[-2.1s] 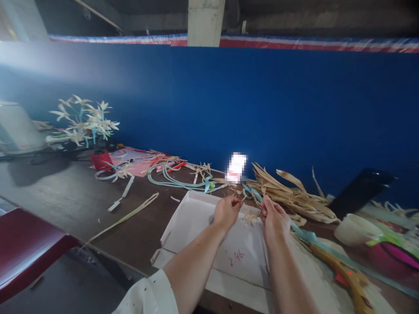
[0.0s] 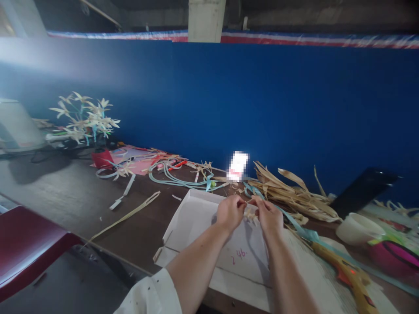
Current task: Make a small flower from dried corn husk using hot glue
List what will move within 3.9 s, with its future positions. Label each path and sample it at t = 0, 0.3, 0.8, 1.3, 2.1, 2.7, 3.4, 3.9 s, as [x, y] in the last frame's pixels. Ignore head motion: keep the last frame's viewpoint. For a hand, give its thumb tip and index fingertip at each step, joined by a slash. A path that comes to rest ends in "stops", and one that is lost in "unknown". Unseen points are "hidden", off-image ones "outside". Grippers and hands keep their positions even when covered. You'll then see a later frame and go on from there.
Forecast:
left hand: [244, 204]/[245, 206] [244, 204]/[244, 205] [245, 204]/[246, 205] [248, 205]/[247, 206] [246, 202]/[246, 204] [250, 200]/[248, 204] [253, 200]/[249, 206] [254, 202]/[251, 208]

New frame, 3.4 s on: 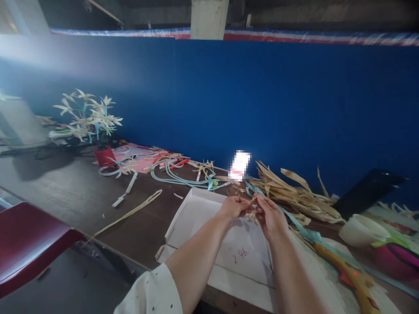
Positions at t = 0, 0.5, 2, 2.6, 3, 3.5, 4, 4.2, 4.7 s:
small corn husk petal: hidden hidden hidden hidden hidden hidden hidden [261, 218] [258, 199]
left hand: [255, 200]/[252, 205] [256, 202]/[254, 207] [253, 200]/[250, 207] [253, 197]/[253, 208] [254, 202]/[251, 201] [249, 202]/[248, 202] [244, 200]/[244, 202] stops
right hand: [257, 197]/[256, 195] [258, 196]/[257, 198] [256, 195]/[253, 196] [257, 196]/[256, 199] [256, 196]/[254, 198] [267, 193]/[265, 190] [260, 207]/[262, 213] [259, 221]/[261, 223] [257, 201]/[258, 204]

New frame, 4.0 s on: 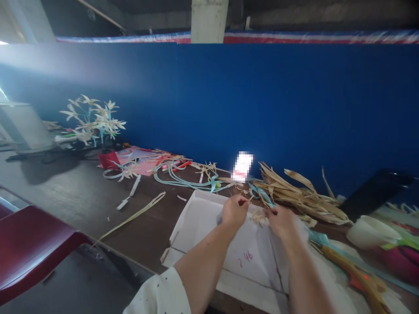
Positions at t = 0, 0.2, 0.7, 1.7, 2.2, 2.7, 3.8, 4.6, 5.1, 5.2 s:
small corn husk flower on a thin stem: [250, 200] [250, 200] [251, 200] [257, 199] [258, 200] [258, 202] [258, 199] [259, 202] stops
small corn husk petal: hidden [265, 220] [262, 201] [260, 198] [260, 198] [260, 200] [259, 197] hidden hidden hidden
left hand: [247, 202]/[248, 204] [248, 202]/[249, 203] [249, 201]/[249, 202] [258, 200]/[255, 201] [258, 204]/[256, 204] [257, 206]/[256, 205] [256, 202]/[255, 203] [258, 205]/[258, 205] stops
right hand: [264, 209]/[267, 215] [263, 223]/[266, 225] [262, 203]/[262, 206] [262, 198]/[261, 199] stops

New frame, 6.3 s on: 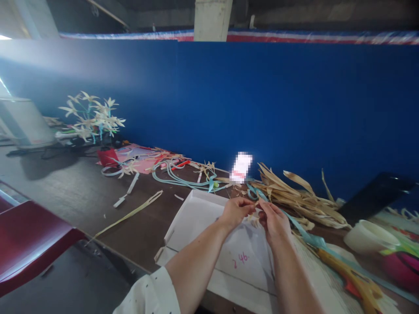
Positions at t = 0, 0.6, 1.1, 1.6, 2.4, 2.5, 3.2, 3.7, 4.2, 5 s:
yellow hot glue gun: [352, 278] [352, 278] [352, 278] [352, 278] hidden hidden hidden [304, 199] [294, 203] [280, 208]
small corn husk flower on a thin stem: [257, 204] [257, 204] [256, 204] [256, 201] [257, 204] [256, 203] [254, 201] [248, 195] [247, 194] [245, 193]
left hand: [255, 206]/[255, 206] [257, 206]/[256, 206] [256, 207]/[255, 207] [253, 205]/[254, 206] [257, 206]/[254, 207] [256, 206]/[254, 207] [256, 203]/[252, 206] [250, 197]/[248, 202] [248, 196]/[246, 200] [247, 195]/[244, 197]
right hand: [258, 199]/[258, 203] [259, 199]/[259, 203] [258, 199]/[257, 203] [288, 192]/[289, 193] unknown

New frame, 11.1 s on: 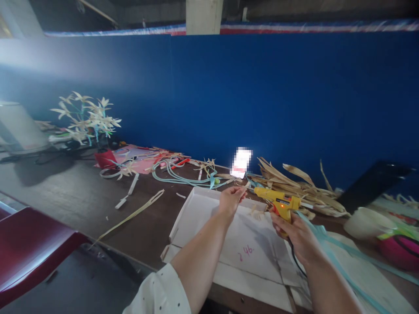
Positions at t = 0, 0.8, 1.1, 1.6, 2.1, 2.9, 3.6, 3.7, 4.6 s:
yellow hot glue gun: [280, 201] [280, 200] [280, 200] [281, 200] [279, 201] [290, 198] [361, 255] [361, 256] [350, 255]
right hand: [272, 213]/[271, 214] [271, 213]/[271, 215] [271, 213]/[272, 216] [271, 212]/[271, 213] [269, 215]/[272, 214] [278, 211]/[277, 210] [352, 242]/[363, 246] [352, 242]/[363, 246] unknown

